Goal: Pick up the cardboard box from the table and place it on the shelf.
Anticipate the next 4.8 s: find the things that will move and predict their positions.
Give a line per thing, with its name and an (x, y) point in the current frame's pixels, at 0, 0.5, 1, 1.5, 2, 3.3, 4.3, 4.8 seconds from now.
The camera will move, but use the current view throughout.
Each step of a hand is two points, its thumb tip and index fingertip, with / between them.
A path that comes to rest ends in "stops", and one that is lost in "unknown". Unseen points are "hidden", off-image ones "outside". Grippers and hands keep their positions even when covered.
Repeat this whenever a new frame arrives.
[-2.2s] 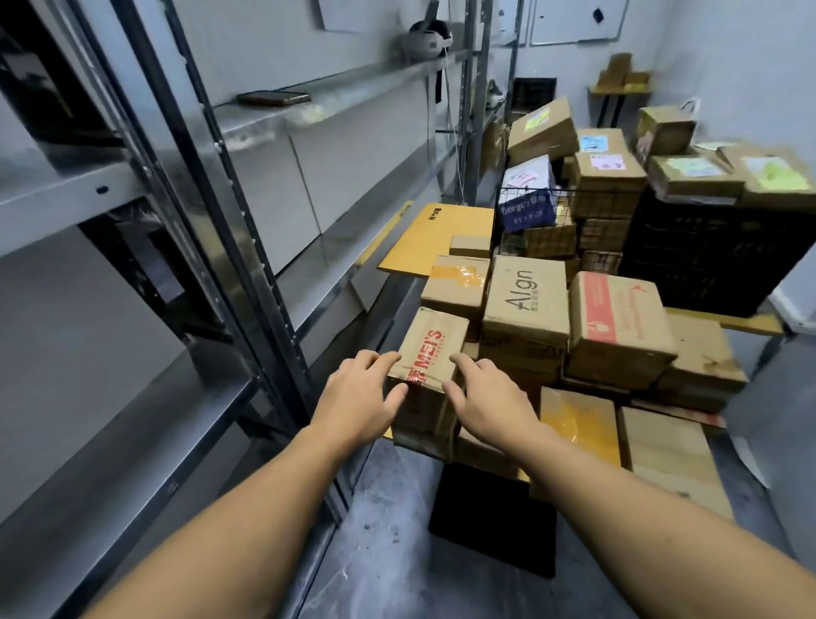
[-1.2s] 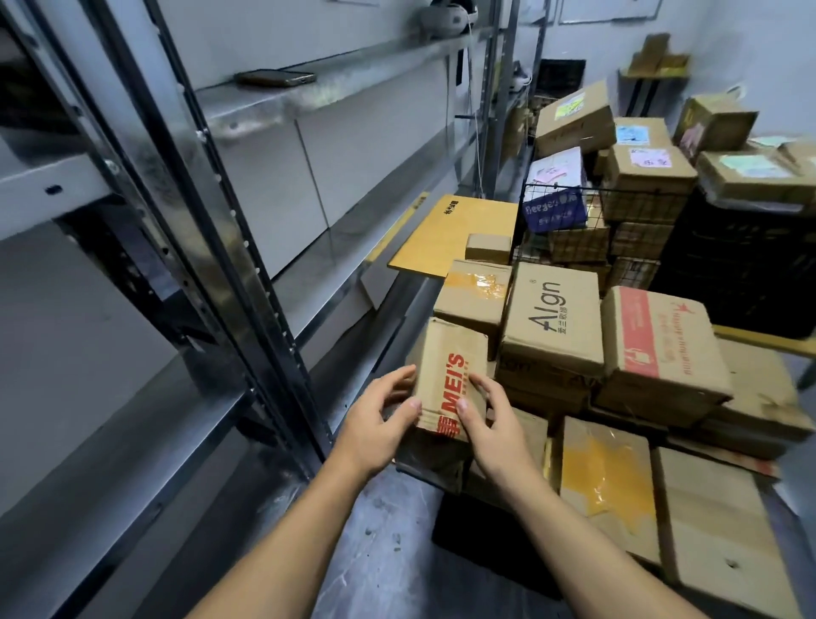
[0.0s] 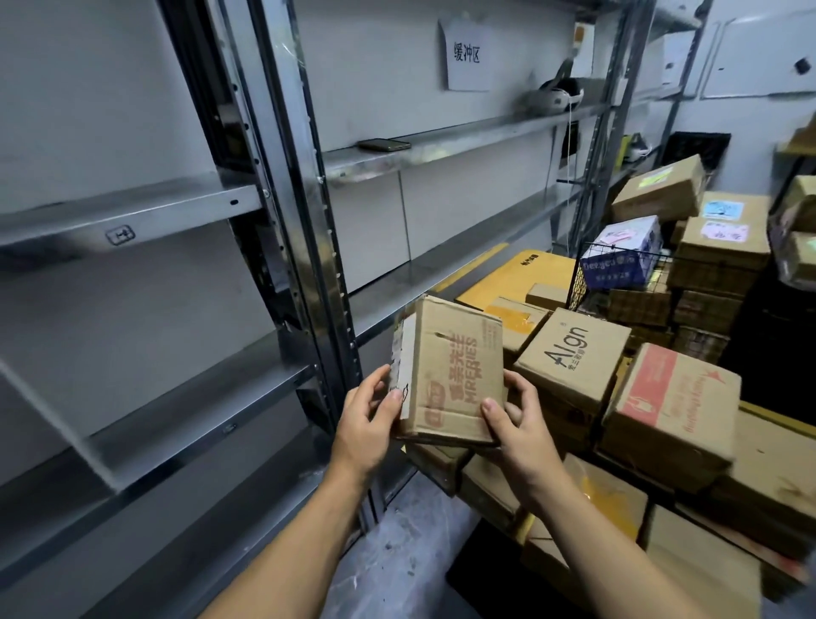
small cardboard box with red MEI'S print: (447, 371) (412, 367) (363, 370) (160, 447) hidden hidden hidden hidden
left hand: (400, 389)/(393, 366) (375, 397)/(362, 366) (348, 421)/(330, 374) (135, 529)/(99, 467) unknown
right hand: (480, 400)/(497, 372) (439, 390)/(455, 353) (368, 422)/(403, 350) (167, 496)/(209, 401) unknown

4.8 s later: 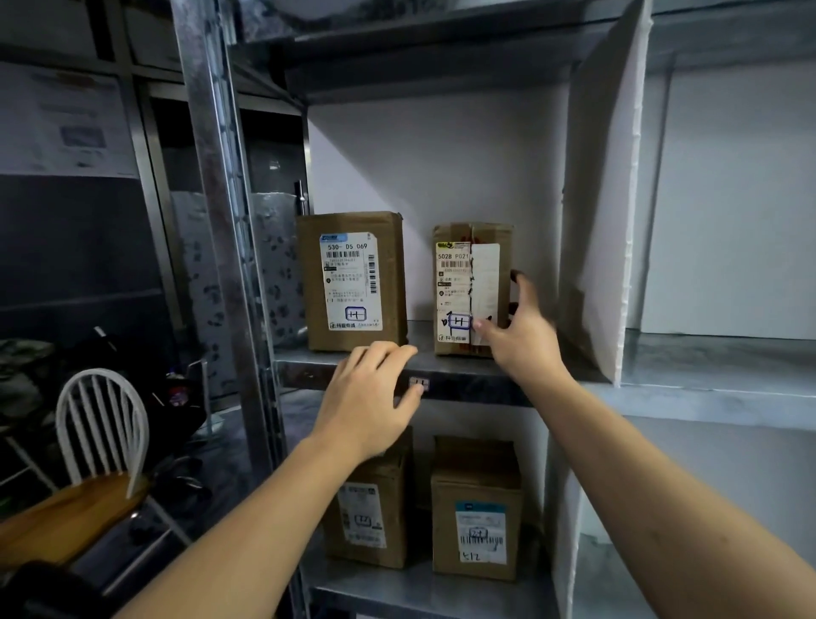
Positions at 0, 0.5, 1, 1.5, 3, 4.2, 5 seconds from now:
small cardboard box with red MEI'S print: (472, 288) (452, 286) (452, 286) hidden hidden hidden hidden
left hand: (419, 381)/(412, 344) (480, 429)/(469, 390) outside unknown
right hand: (478, 320)/(511, 272) (559, 414)/(557, 390) outside unknown

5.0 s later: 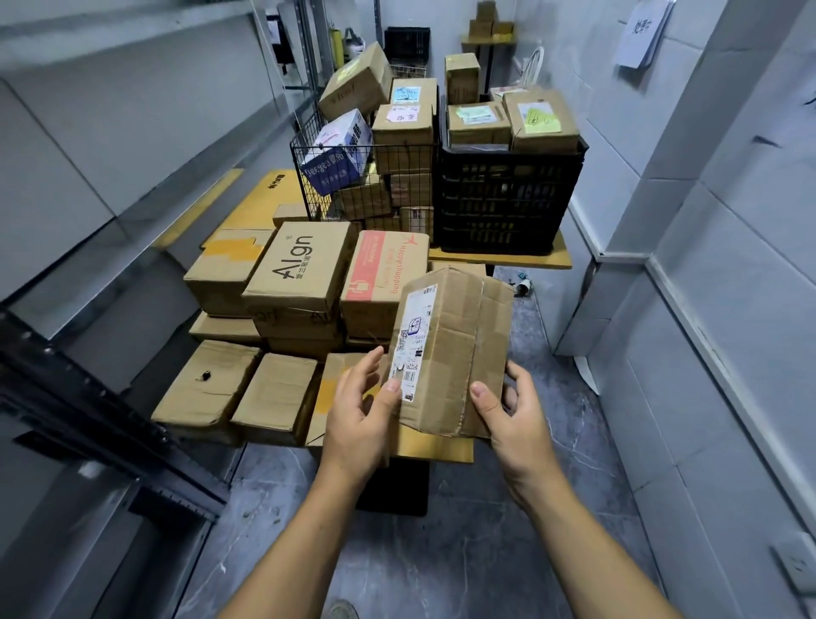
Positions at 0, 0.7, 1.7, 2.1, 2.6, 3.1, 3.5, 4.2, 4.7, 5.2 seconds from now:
plain brown cardboard box with white label: (449, 351) (410, 374) outside outside hidden hidden hidden hidden hidden hidden
left hand: (396, 383)/(383, 348) (385, 422)/(364, 372) outside unknown
right hand: (469, 385)/(487, 359) (465, 403)/(463, 372) outside outside unknown

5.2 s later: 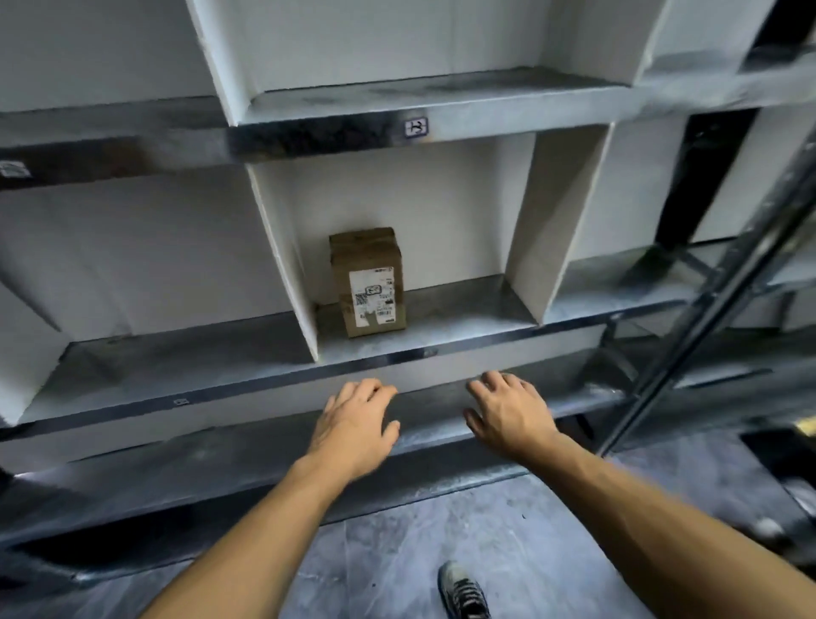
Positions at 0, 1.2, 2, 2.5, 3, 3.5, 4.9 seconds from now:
left hand: (398, 414)/(393, 379) outside outside outside outside outside outside
right hand: (464, 408)/(472, 390) outside outside outside outside outside outside

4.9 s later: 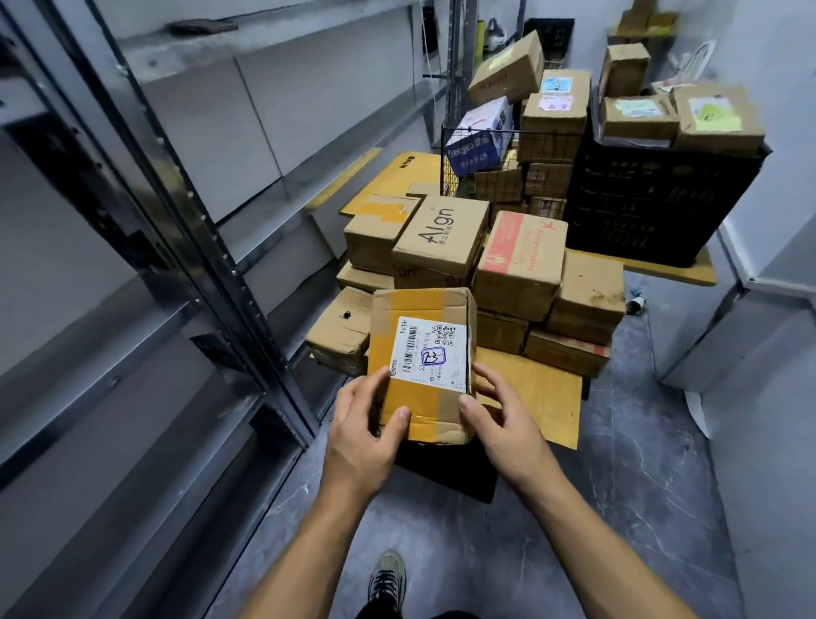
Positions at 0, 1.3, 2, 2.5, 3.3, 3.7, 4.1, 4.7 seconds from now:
cardboard box with yellow tape: (422, 365) outside outside outside outside stops
left hand: (403, 409)/(389, 364) outside outside outside outside outside outside (322, 400)/(326, 368)
right hand: (458, 397)/(467, 359) outside outside outside outside outside (111, 516)/(136, 477) (381, 386)/(394, 363)

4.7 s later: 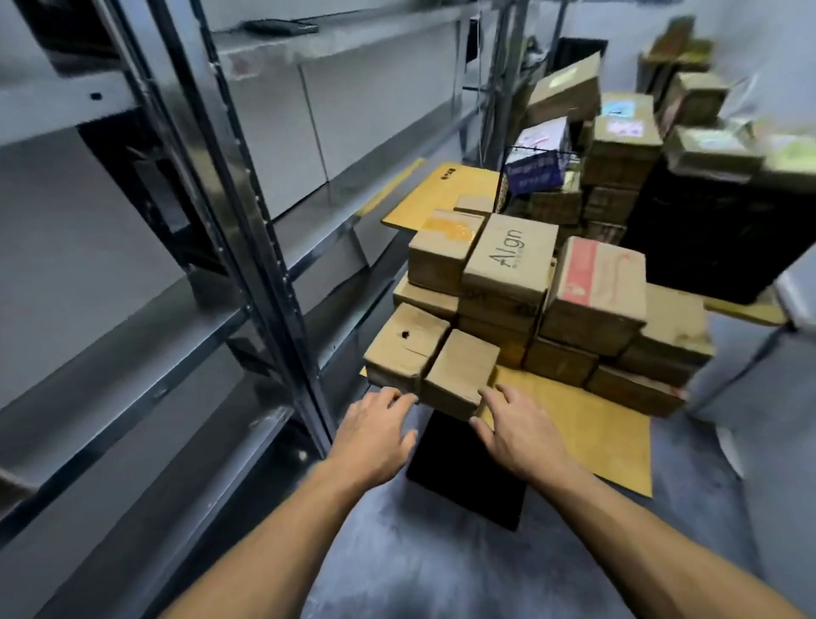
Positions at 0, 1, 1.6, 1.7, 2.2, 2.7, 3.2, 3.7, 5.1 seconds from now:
small plain cardboard box with barcode label: (460, 373) (472, 372) (498, 371) (497, 372) (494, 388) (499, 390) (440, 394) (315, 406) (111, 373)
left hand: (414, 426)/(415, 392) (447, 387)/(450, 370) (476, 369)/(470, 347) (477, 370)/(471, 349) (495, 404)/(468, 358) (485, 405)/(470, 371) (435, 416)/(421, 371) (298, 452)/(266, 401) (38, 498)/(18, 456)
right hand: (472, 417)/(481, 392) (469, 394)/(479, 372) (503, 407)/(515, 379) (504, 410)/(515, 379) (528, 410)/(526, 386) (540, 411)/(541, 386) (487, 408)/(480, 379) (330, 437)/(341, 381) (100, 386)/(100, 337)

